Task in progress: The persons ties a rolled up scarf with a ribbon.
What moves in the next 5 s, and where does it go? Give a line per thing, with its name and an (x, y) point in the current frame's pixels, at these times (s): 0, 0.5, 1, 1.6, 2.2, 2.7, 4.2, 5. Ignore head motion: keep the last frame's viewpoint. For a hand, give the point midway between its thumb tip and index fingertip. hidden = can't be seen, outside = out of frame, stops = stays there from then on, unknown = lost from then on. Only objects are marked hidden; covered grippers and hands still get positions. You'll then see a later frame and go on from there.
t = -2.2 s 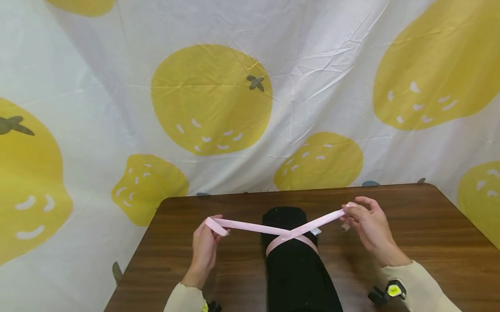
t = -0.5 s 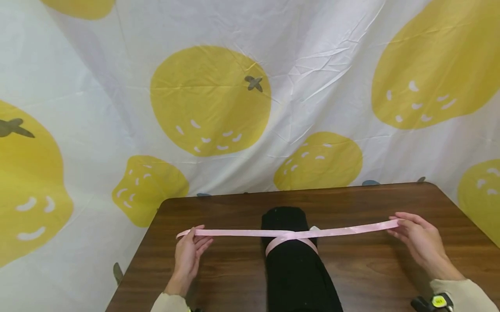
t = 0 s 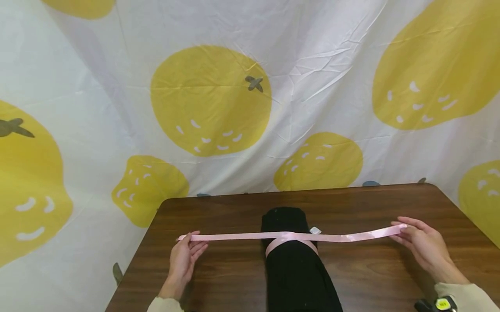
left hand: (201, 228) (200, 232) (201, 236) (202, 238) (198, 237) (205, 226) (270, 225) (278, 228)
right hand: (391, 218) (391, 223) (389, 227) (387, 228) (388, 226) (383, 218) (314, 227) (304, 231)

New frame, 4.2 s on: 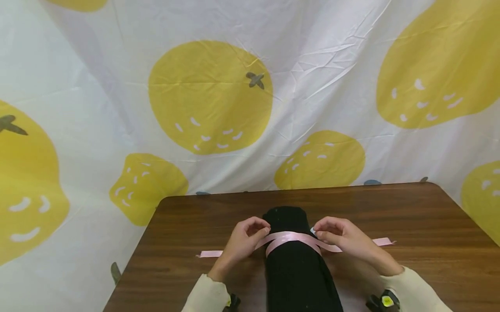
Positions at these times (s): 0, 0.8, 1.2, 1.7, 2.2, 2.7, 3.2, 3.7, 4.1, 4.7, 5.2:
left hand: (271, 225) (279, 228) (279, 230) (277, 232) (276, 235) (273, 232) (271, 233) (269, 235) (268, 236) (268, 239) (265, 242)
right hand: (315, 227) (305, 231) (303, 232) (303, 233) (308, 235) (306, 235) (307, 235) (309, 237) (312, 238) (314, 240) (319, 242)

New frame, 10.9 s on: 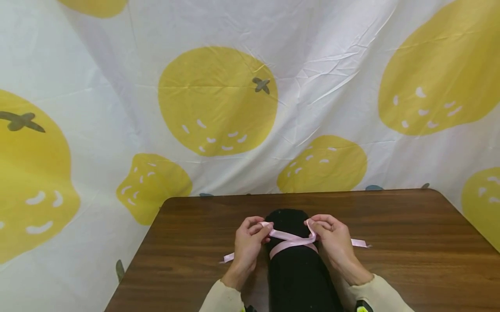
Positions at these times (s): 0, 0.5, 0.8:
right hand: (309, 216) (303, 216) (299, 218)

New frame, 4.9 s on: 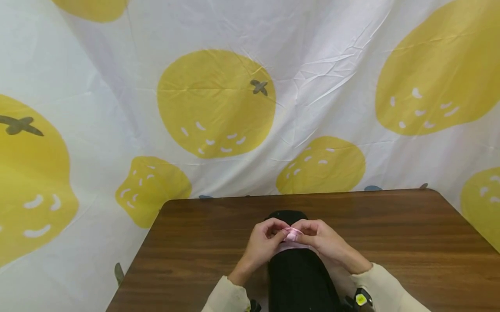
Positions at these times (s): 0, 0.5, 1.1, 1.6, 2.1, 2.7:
right hand: (289, 231) (290, 232) (290, 231) (292, 221) (297, 214) (300, 212)

